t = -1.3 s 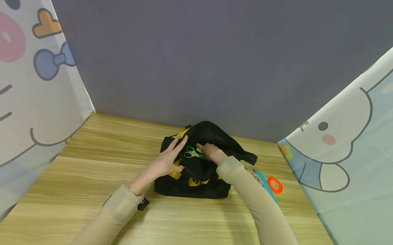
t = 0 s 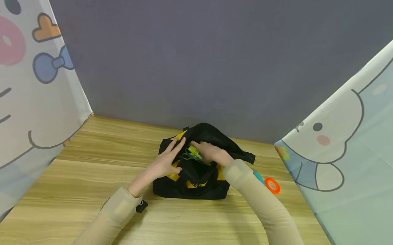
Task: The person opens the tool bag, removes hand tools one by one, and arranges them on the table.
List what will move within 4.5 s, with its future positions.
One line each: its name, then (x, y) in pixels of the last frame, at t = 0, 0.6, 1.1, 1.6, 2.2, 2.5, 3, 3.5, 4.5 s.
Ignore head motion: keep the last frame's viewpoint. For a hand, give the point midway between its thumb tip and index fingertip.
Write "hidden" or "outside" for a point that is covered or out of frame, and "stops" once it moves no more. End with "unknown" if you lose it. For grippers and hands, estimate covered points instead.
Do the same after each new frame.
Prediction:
yellow glue stick: (196, 152) (200, 148) (201, 143) (212, 138) (243, 132) (256, 133) (266, 139) (263, 147) (253, 154)
right hand: (195, 154) (199, 149) (199, 143) (208, 137) (241, 132) (256, 133) (267, 139) (265, 148) (253, 157)

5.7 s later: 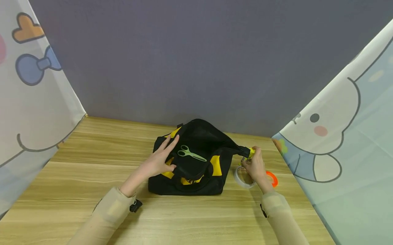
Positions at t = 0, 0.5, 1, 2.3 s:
right hand: (250, 157) (251, 157) (260, 148) (203, 141)

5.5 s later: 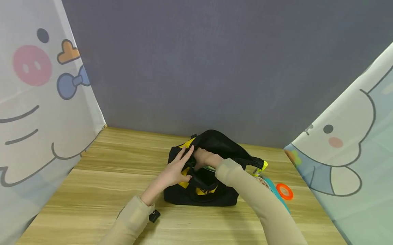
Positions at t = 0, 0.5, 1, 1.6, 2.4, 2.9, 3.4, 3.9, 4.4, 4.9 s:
light green scissors: (208, 168) (204, 163) (207, 161) (211, 158) (211, 150) (220, 145) (239, 157) (257, 174) (262, 192) (261, 204)
right hand: (190, 165) (192, 161) (197, 162) (205, 160) (203, 150) (213, 145) (233, 158) (251, 174) (258, 195) (257, 205)

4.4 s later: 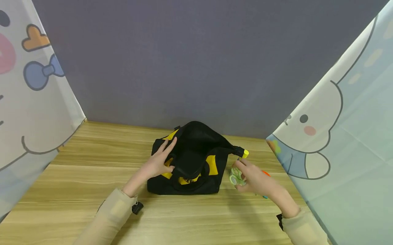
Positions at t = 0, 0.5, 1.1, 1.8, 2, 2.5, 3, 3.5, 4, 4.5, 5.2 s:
light green scissors: (240, 180) (240, 191) (239, 196) (239, 197) (238, 197) (237, 197) (237, 197) (236, 197) (228, 195) stops
right hand: (237, 182) (237, 192) (233, 196) (231, 200) (231, 201) (231, 201) (231, 202) (230, 202) (238, 177) (225, 158) (196, 157)

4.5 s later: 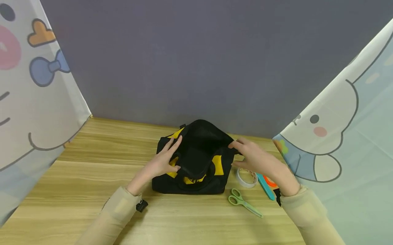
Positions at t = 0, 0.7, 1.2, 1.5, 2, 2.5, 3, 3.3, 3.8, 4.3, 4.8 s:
right hand: (232, 160) (201, 157) (199, 153) (187, 163) (178, 172) unknown

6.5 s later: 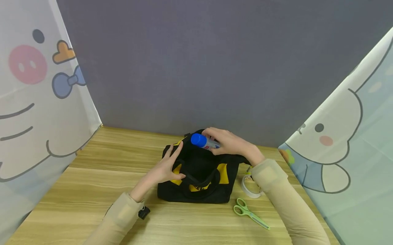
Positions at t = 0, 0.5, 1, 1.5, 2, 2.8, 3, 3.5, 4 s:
glue bottle with blue cap: (205, 142) (221, 134) (248, 141) (266, 160) (272, 172) (274, 190) stops
right hand: (205, 146) (222, 135) (250, 142) (268, 162) (276, 176) (277, 193) stops

